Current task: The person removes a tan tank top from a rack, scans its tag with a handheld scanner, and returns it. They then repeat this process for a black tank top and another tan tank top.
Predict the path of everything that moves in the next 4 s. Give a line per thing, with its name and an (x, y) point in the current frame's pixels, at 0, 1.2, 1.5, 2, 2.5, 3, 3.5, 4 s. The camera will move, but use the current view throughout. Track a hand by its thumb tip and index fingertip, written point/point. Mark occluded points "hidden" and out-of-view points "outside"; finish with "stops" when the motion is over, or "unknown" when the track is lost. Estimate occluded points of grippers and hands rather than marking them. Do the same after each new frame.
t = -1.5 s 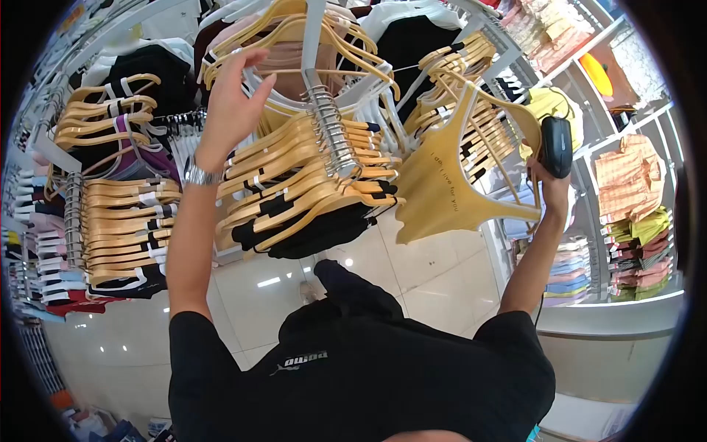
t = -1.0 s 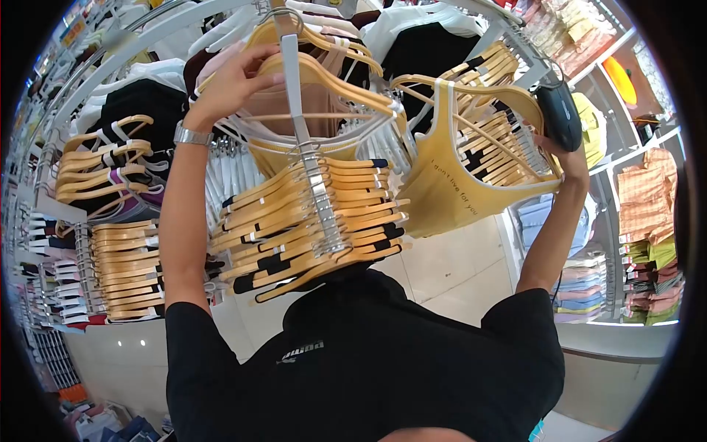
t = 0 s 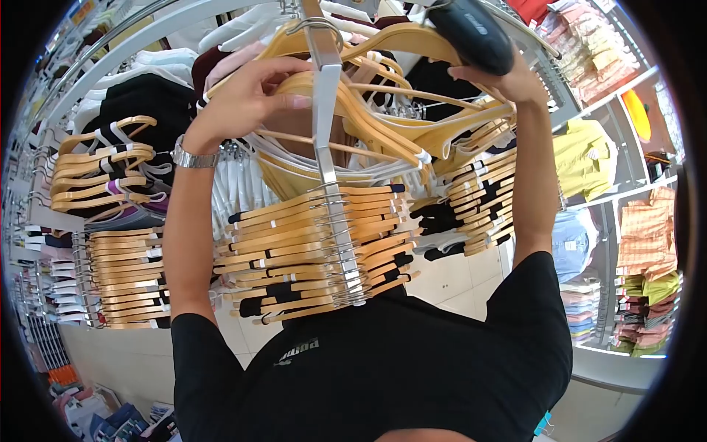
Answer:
black handheld barcode scanner: (473, 35) (375, 66) (375, 70) (399, 61) (404, 47) (366, 31) (392, 40) (489, 64)
yellow tank top on wooden hanger: (425, 127) (317, 166) (311, 172) (308, 178) (308, 178) (308, 178) (308, 178) hidden
tan tank top on wooden hanger: (296, 124) (296, 124) (296, 124) (296, 124) (296, 124) (296, 124) (336, 66) (399, 74)
left hand: (308, 103)/(313, 73) (281, 125)/(272, 94) (272, 129)/(258, 107) (216, 103)/(250, 128) (236, 123)/(246, 124) (271, 67)/(263, 56) (287, 51)/(281, 43) (365, 91)/(377, 86)
right hand: (457, 72)/(453, 23) (375, 111)/(361, 76) (375, 111)/(360, 77) (391, 107)/(385, 80) (394, 87)/(385, 65) (359, 64)/(362, 37) (384, 71)/(388, 48) (468, 84)/(481, 67)

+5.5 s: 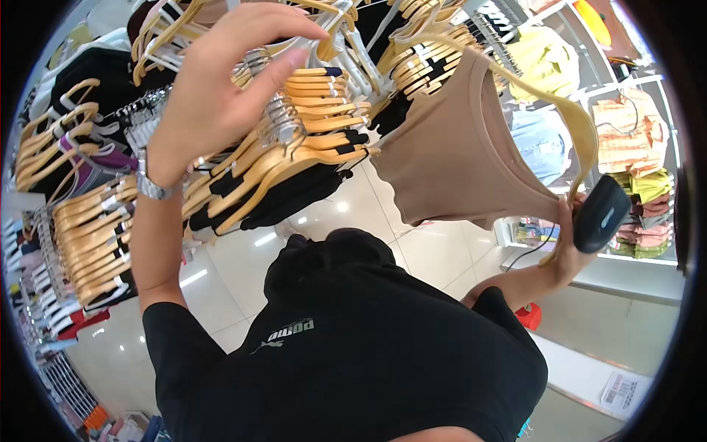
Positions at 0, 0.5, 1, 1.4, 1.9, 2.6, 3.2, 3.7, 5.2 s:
black handheld barcode scanner: (601, 214) (568, 251) (411, 172) (378, 161) (376, 161) (400, 141) (394, 232) (387, 247) (401, 259)
tan tank top on wooden hanger: (458, 160) (474, 281) (342, 317) (320, 288) (318, 288) (314, 276) (326, 253) (332, 258) (335, 265)
left hand: (301, 54)/(324, 33) (398, 267)/(398, 243) (261, 282)/(247, 272) (252, 262)/(243, 252) (248, 262)/(250, 249) (332, 263)/(320, 240) (333, 275)/(335, 253) (321, 283)/(327, 264) (335, 305)/(334, 293)
right hand: (564, 203)/(584, 195) (526, 245)/(545, 237) (400, 203)/(402, 176) (377, 190)/(376, 162) (374, 196)/(370, 167) (382, 171)/(381, 152) (394, 254)/(383, 235) (386, 262)/(372, 249) (405, 282)/(389, 264)

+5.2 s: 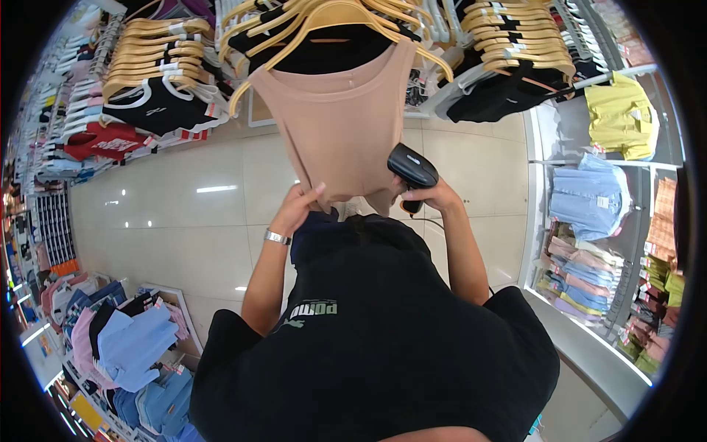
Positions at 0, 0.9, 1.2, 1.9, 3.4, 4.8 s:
black handheld barcode scanner: (412, 170) (387, 188) (400, 184) (404, 201) (424, 187) (418, 198)
tan tank top on wooden hanger: (337, 130) (335, 135) (330, 145) (327, 156) (337, 157) (336, 160)
left hand: (320, 186)/(327, 181) (305, 191)/(308, 190) (284, 199)/(289, 197) (271, 208)/(282, 205) (276, 204)/(282, 193) (264, 199)/(265, 193)
right hand: (407, 199)/(397, 171) (382, 216)/(378, 195) (388, 209)/(391, 198) (387, 229)/(391, 207) (410, 209)/(411, 194) (403, 221)/(406, 205)

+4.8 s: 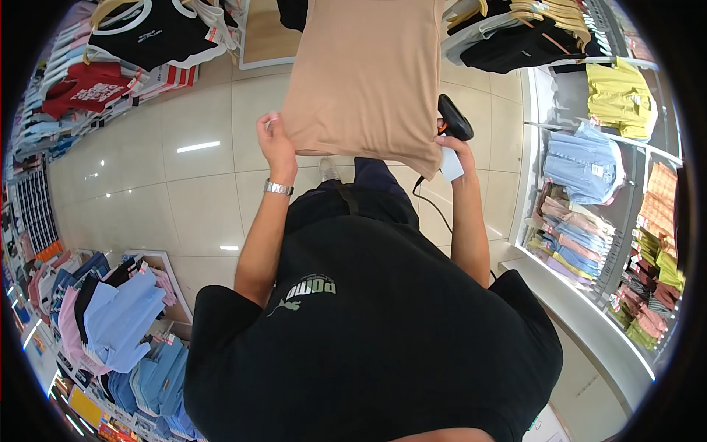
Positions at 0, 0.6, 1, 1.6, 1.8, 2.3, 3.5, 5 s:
black handheld barcode scanner: (454, 118) (453, 118) (461, 116) (450, 104) (429, 88) (427, 69) (501, 128) (505, 24)
tan tank top on wooden hanger: (368, 72) (365, 76) (369, 71) (365, 54) (364, 40) (385, 4) (447, 89) outside
left hand: (277, 116)/(277, 111) (276, 123)/(289, 116) (284, 116)/(295, 119) (294, 119)/(295, 124) (305, 100)/(299, 93) outside (470, 178)/(467, 150) outside
right hand: (438, 140)/(440, 125) (437, 140)/(438, 125) (444, 135)/(447, 121) (426, 122)/(433, 109) (409, 109)/(414, 99) (412, 91)/(418, 87) (470, 154)/(476, 123) (504, 24)/(493, 9)

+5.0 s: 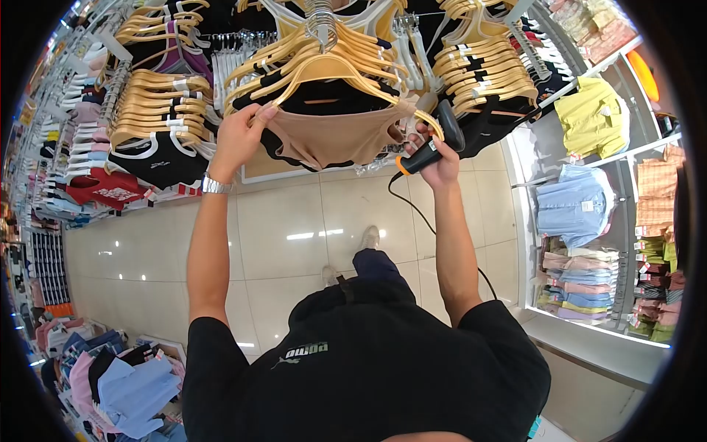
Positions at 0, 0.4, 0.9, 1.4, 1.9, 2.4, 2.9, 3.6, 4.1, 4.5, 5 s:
black handheld barcode scanner: (439, 138) (425, 144) (390, 150) (395, 155) (403, 203) (397, 237) (412, 227) (392, 252) (400, 238) (433, 226) (400, 229)
tan tank top on wooden hanger: (335, 127) (332, 143) (328, 138) (334, 147) (337, 178) (334, 196) (334, 205) (331, 201) (327, 195) stops
left hand: (273, 109)/(263, 119) (278, 121)/(267, 123) (284, 155)/(272, 145) (302, 175)/(299, 175) (316, 217)/(319, 217) (307, 247)/(311, 246) (287, 253)/(290, 256) (296, 274)/(299, 262) (284, 268)/(283, 258) (261, 262)/(260, 248) (265, 253)/(277, 244)
right hand: (436, 139)/(426, 126) (417, 151)/(415, 135) (388, 173)/(386, 163) (385, 166)/(384, 158) (393, 222)/(390, 205) (389, 261)/(381, 231) (401, 248)/(402, 238) (390, 274)/(381, 258) (390, 256)/(391, 246) (419, 244)/(424, 232) (393, 252)/(393, 241)

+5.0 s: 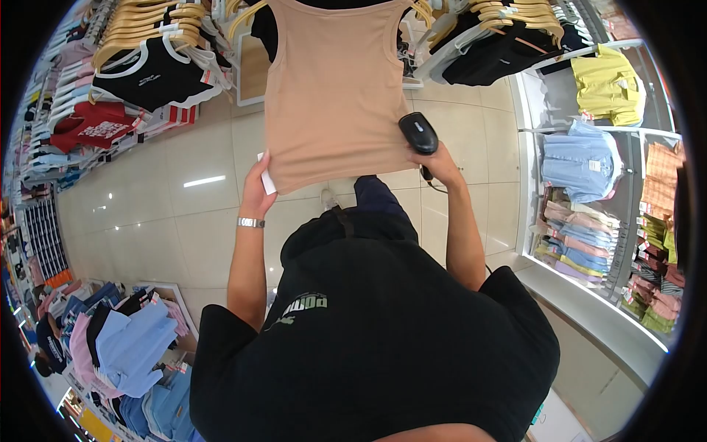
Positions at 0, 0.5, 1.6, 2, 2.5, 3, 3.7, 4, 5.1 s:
black handheld barcode scanner: (419, 134) (395, 131) (355, 183) (350, 184) (352, 188) (349, 188) (351, 187) (358, 172) (425, 65)
tan tank top on wooden hanger: (335, 91) (339, 82) (331, 57) (325, 59) (323, 58) (322, 60) (324, 60) (325, 53) (370, 4)
left hand: (266, 153)/(280, 146) (287, 143)/(308, 134) (309, 124)/(307, 126) (298, 122)/(304, 130) (292, 123)/(303, 127) (291, 124)/(303, 124) (292, 123)/(305, 127) (295, 117)/(300, 121) outside
right hand: (411, 157)/(410, 147) (390, 155)/(394, 149) (351, 207)/(355, 202) (347, 211)/(347, 201) (348, 219)/(351, 202) (344, 218)/(348, 200) (347, 216)/(352, 201) (353, 202)/(357, 187) (425, 85)/(425, 79)

